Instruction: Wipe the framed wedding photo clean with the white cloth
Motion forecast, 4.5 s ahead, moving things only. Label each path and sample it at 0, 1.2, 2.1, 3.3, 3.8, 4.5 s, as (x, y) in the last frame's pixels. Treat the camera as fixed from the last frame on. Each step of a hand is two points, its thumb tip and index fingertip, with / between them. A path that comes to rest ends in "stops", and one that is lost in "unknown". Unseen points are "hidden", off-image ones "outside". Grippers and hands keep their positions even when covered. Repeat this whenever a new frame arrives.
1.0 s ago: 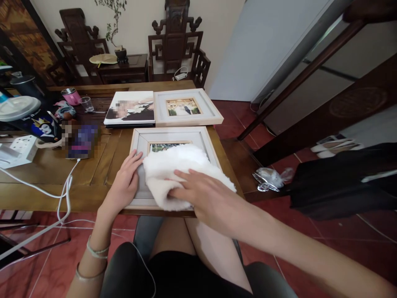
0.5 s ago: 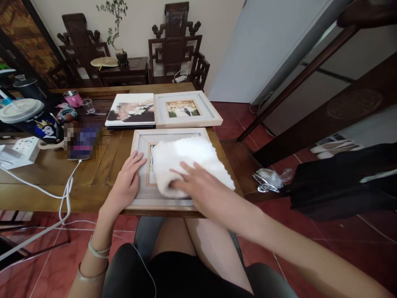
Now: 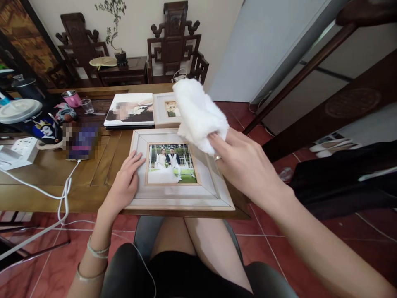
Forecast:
white cloth: (200, 116) (187, 152) (187, 182) (187, 148) (180, 174) (184, 166)
right hand: (227, 150)/(198, 138) (193, 176)/(170, 167) (199, 213)/(166, 207) (198, 169)/(171, 164) (197, 201)/(164, 199) (197, 190)/(168, 185)

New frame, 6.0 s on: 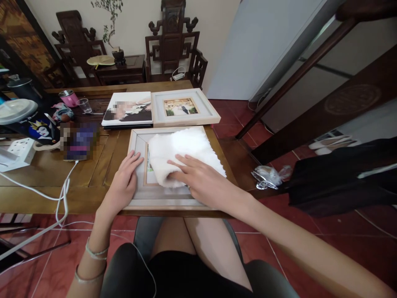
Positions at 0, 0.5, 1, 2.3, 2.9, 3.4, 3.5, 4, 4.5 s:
white cloth: (183, 156) (184, 160) (185, 143) (186, 177) (188, 153) (190, 152) (190, 145) (191, 175) (188, 148)
right hand: (195, 180)/(169, 176) (197, 184)/(168, 180) (195, 165)/(170, 160) (210, 205)/(168, 199) (204, 180)/(173, 173) (207, 173)/(178, 165) (203, 166)/(177, 156) (215, 204)/(175, 198) (207, 169)/(178, 162)

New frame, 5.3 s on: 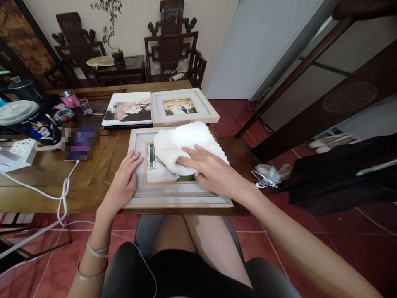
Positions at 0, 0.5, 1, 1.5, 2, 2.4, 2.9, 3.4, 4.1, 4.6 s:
white cloth: (187, 149) (189, 172) (189, 136) (186, 173) (185, 150) (178, 179) (179, 159) (180, 159) (178, 169) (177, 178)
right hand: (204, 171)/(176, 164) (215, 199)/(178, 193) (203, 156)/(173, 147) (208, 201)/(169, 194) (193, 175)/(165, 164) (199, 205)/(159, 200) (192, 187)/(160, 179) (202, 179)/(168, 176) (203, 190)/(164, 189) (195, 204)/(164, 205)

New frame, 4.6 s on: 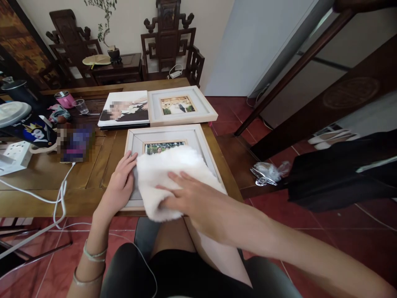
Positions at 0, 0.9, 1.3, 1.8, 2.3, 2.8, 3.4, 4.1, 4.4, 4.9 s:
white cloth: (175, 180) (179, 183) (186, 151) (188, 165) (177, 160) (178, 169) (187, 154) (190, 155) (177, 153) (172, 173)
right hand: (193, 206)/(162, 208) (198, 211)/(165, 212) (202, 174)/(175, 169) (217, 186)/(184, 190) (190, 186)/(162, 182) (202, 193)/(166, 191) (205, 177)/(176, 174) (211, 179)/(181, 174) (182, 178)/(158, 171) (192, 199)/(160, 197)

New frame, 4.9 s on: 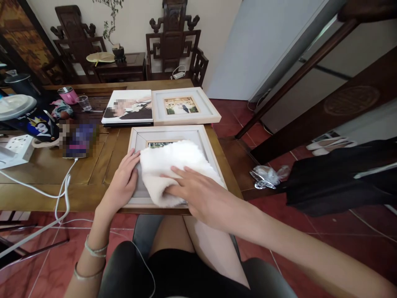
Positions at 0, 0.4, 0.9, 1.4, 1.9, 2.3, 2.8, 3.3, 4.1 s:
white cloth: (176, 171) (166, 145) (162, 161) (195, 136) (187, 155) (202, 138) (207, 185) (197, 151) (191, 178)
left hand: (138, 168)/(146, 155) (138, 165)/(134, 144) (136, 165)/(136, 145) (141, 168)/(139, 150) stops
right hand: (195, 198)/(164, 194) (166, 168)/(148, 162) (163, 183)/(147, 179) (200, 155)/(177, 154) (227, 181)/(182, 174) (203, 156)/(185, 152) (210, 221)/(182, 210) (192, 176)/(173, 164) (192, 213)/(173, 206)

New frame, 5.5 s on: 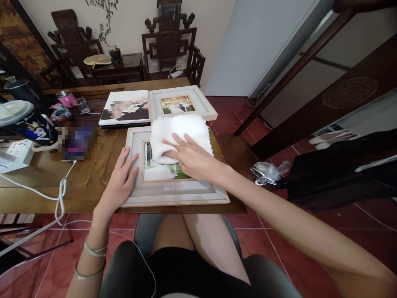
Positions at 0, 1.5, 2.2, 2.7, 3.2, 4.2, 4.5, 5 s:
white cloth: (180, 139) (175, 147) (185, 167) (195, 150) (185, 145) (171, 139) (159, 161) (185, 151)
left hand: (138, 167)/(140, 155) (136, 167)/(139, 155) (135, 166)/(137, 154) (136, 167)/(138, 154) (136, 168)/(139, 155) (136, 167)/(139, 154) (131, 164)/(130, 146) (134, 166)/(134, 151)
right hand: (187, 161)/(163, 155) (186, 167)/(157, 162) (207, 188)/(173, 192) (205, 174)/(176, 168) (190, 167)/(165, 158) (173, 161)/(149, 151) (164, 184)/(139, 184) (198, 174)/(171, 173)

